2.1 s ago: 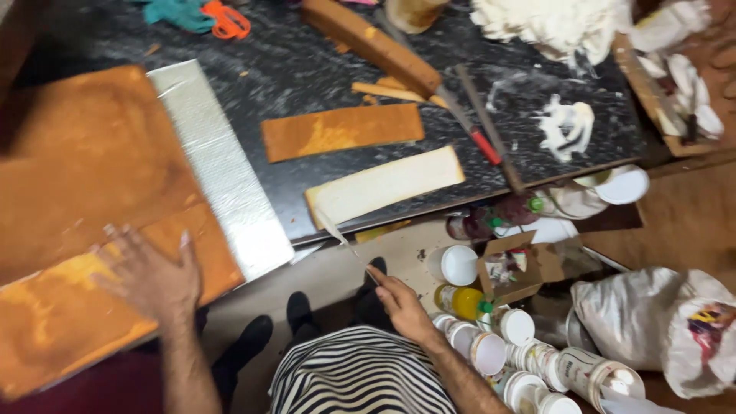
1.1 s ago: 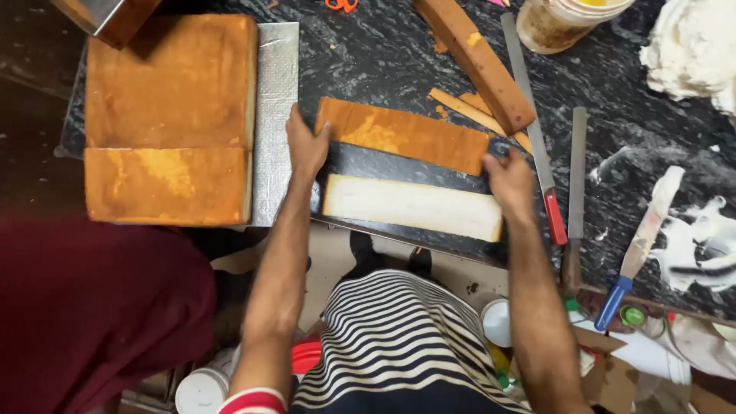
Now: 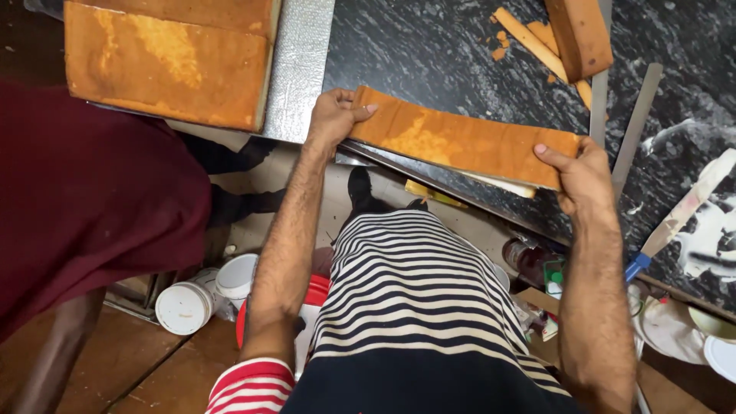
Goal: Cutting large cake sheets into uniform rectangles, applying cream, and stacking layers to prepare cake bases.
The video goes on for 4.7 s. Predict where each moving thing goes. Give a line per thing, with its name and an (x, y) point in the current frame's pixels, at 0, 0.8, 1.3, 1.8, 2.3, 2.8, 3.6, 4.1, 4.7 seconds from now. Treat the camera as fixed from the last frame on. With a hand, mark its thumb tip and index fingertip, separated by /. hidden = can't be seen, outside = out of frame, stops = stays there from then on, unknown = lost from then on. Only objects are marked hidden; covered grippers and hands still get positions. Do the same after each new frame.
orange cake strip with a yellow patch: (462, 140) (465, 144) (453, 145) (448, 146) (448, 146) (448, 146) (475, 148) (465, 108) hidden
cake strip with a cream side and a spotted brown crust: (489, 183) (489, 183) hidden hidden hidden hidden (481, 121) (453, 140) (455, 127)
left hand: (373, 109)/(360, 100) (392, 113)/(357, 89) (392, 113)/(360, 98) (462, 191)/(493, 145) (466, 202)/(499, 143) (486, 212)/(509, 148) (400, 120)/(390, 84) (350, 131)/(352, 69) (399, 116)/(369, 59)
right hand: (539, 146)/(553, 136) (543, 150)/(559, 142) (533, 168)/(557, 172) (503, 192)/(524, 153) (486, 205)/(531, 154) (551, 171)/(573, 156) (541, 178)/(554, 154) (550, 185)/(579, 141) (457, 168)/(501, 123)

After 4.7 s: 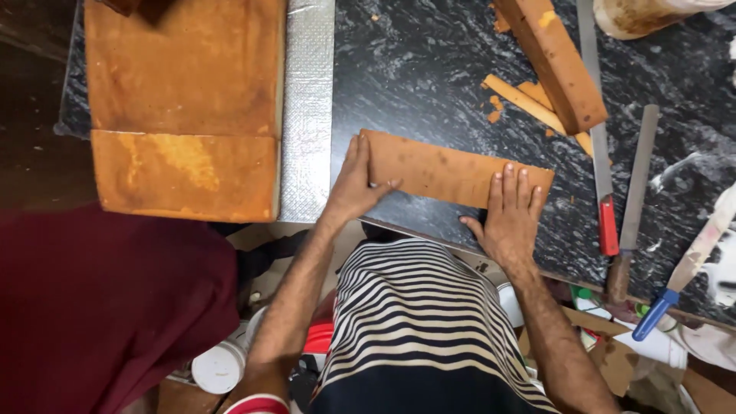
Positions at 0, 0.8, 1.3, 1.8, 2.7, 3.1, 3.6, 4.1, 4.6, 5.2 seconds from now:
red-handled long knife: (599, 144) (599, 144) (599, 144) (604, 135) (589, 190) (643, 186) (633, 183) (602, 212) (629, 201) (626, 200)
long thick brown cake block: (552, 55) (552, 55) (552, 55) (565, 41) (545, 47) (533, 45) (659, 118) (673, 151) (675, 155) (709, 186)
left hand: (398, 182)/(361, 133) (440, 236)/(454, 167) (499, 176)/(485, 140) (603, 40)/outside (538, 49)/(521, 5) (530, 37)/outside (626, 151)/(634, 108) (625, 169)/(629, 139) (623, 144)/(607, 110) (621, 184)/(628, 158)
right hand: (462, 220)/(499, 174) (561, 236)/(602, 215) (604, 226)/(639, 203) (597, 233)/(618, 200) (614, 269)/(611, 247) (616, 265)/(630, 245) (616, 266)/(614, 273) (596, 286)/(595, 287) (610, 284)/(610, 281) (616, 283)/(615, 284)

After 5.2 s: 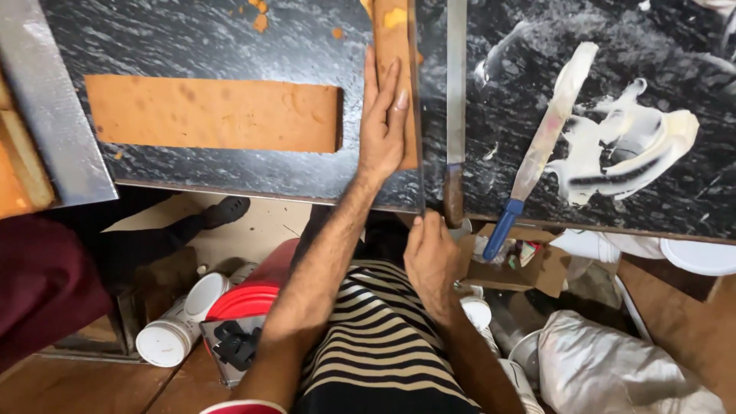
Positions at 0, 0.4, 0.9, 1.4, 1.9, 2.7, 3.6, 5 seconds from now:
blue-handled palette knife: (541, 152) (541, 152) (541, 152) (541, 152) (541, 152) (541, 152) (541, 152) (520, 207)
red-handled long knife: (416, 115) (417, 118) (416, 122) (415, 114) (413, 117) (415, 115) (414, 131) (430, 126)
left hand: (403, 95)/(397, 58) (405, 99)/(404, 65) (403, 96)/(404, 64) (403, 94)/(404, 60) (400, 90)/(399, 60) (404, 92)/(405, 61) (408, 96)/(407, 67) (160, 188)/(115, 156)
right hand: (418, 219)/(422, 220) (416, 223)/(421, 225) (420, 231)/(425, 235) (414, 223)/(422, 227) (412, 221)/(419, 223) (409, 207)/(415, 207) (411, 223)/(417, 226) (498, 265)/(515, 237)

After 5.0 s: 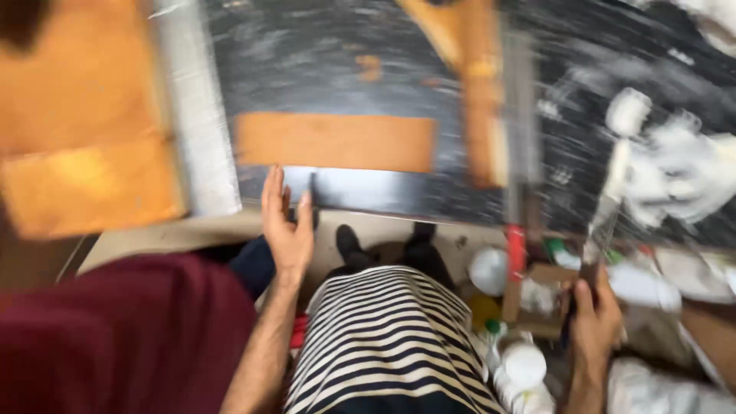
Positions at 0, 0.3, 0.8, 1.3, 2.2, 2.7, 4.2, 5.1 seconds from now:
blue-handled palette knife: (604, 224) (330, 195) (276, 183) (306, 174) (276, 160) (321, 98) (575, 208) (575, 208)
pale sponge sliver: (498, 149) hidden hidden hidden hidden hidden (481, 175) (374, 206)
left hand: (305, 198)/(279, 170) (61, 257)/(107, 204) outside/(61, 272) (56, 330)/(110, 270) (160, 276)/(176, 254) (165, 286)/(186, 266) (467, 218)/(453, 184) (324, 213)/(324, 179)
right hand: (578, 283)/(590, 259) (350, 235)/(350, 208) (284, 202)/(275, 182) (296, 188)/(278, 172) (234, 191)/(213, 174) (285, 157)/(278, 120) (476, 198)/(490, 180) (363, 192)/(358, 178)

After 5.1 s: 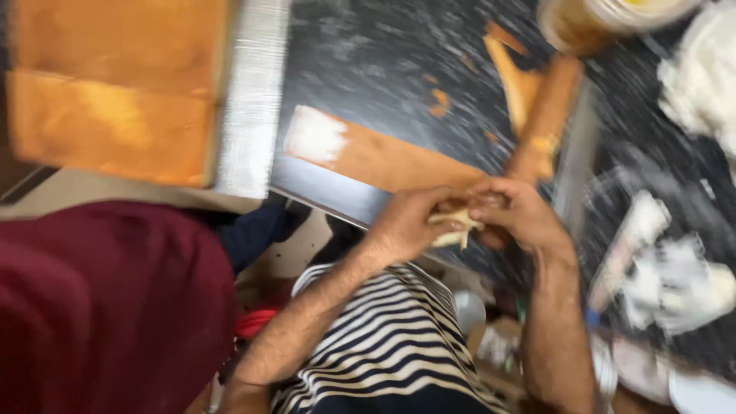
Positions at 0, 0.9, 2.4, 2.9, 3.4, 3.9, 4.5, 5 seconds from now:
long thick brown cake block: (538, 144) (538, 144) (538, 144) (538, 144) (538, 144) (538, 144) (561, 161) (479, 180)
pale sponge sliver: (455, 224) (327, 137) (317, 135) (311, 135) (309, 127) stops
left hand: (458, 229)/(464, 195) (282, 146)/(268, 139) (322, 181)/(282, 124) (313, 188)/(288, 124) (322, 188)/(294, 127) (340, 178)/(313, 135) (406, 225)/(407, 197) (387, 224)/(382, 193)
right hand: (472, 214)/(468, 198) (285, 111)/(283, 102) (296, 110)/(301, 110) (311, 123)/(310, 115) (328, 139)/(327, 132) (559, 148)/(605, 134) (540, 154)/(587, 121) (537, 112)/(558, 94)

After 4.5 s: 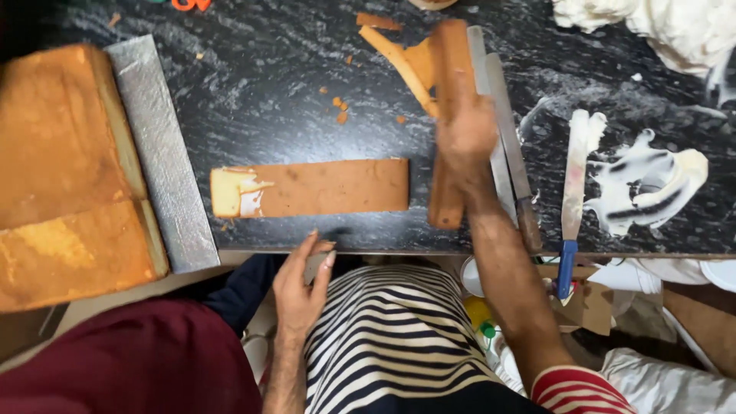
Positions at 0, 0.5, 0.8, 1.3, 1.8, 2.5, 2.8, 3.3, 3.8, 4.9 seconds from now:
cake strip with a cream side and a spotted brown crust: (311, 187) (311, 187) (311, 187) (311, 187) (311, 187) (311, 187) (311, 187) (311, 187) (302, 186) (308, 202)
long thick brown cake block: (454, 124) (420, 179) stops
pale sponge sliver: (231, 190) (231, 190) (231, 190) (231, 190) (231, 190) (231, 190) (231, 190) (231, 190) (212, 182) (215, 187)
long thin cake crust trimming: (400, 69) (404, 52) (417, 24) (374, 181) (239, 249) (212, 246) (210, 243) (250, 228) (391, 132) (391, 132)
left hand: (324, 258)/(312, 232) (306, 264)/(287, 239) (276, 278)/(260, 258) (326, 168)/(334, 152) (200, 237)/(196, 211) (195, 222)/(154, 183) (202, 224)/(152, 181) (200, 222)/(145, 182) (179, 204)/(159, 176) (191, 205)/(179, 163)
right hand: (440, 121)/(464, 71) (418, 80)/(429, 55) (414, 45)/(420, 37) (352, 210)/(351, 201) (226, 258)/(227, 256) (207, 239)/(208, 240) (207, 233)/(206, 238) (254, 236)/(251, 236) (362, 171)/(389, 160) (339, 233)/(356, 201)

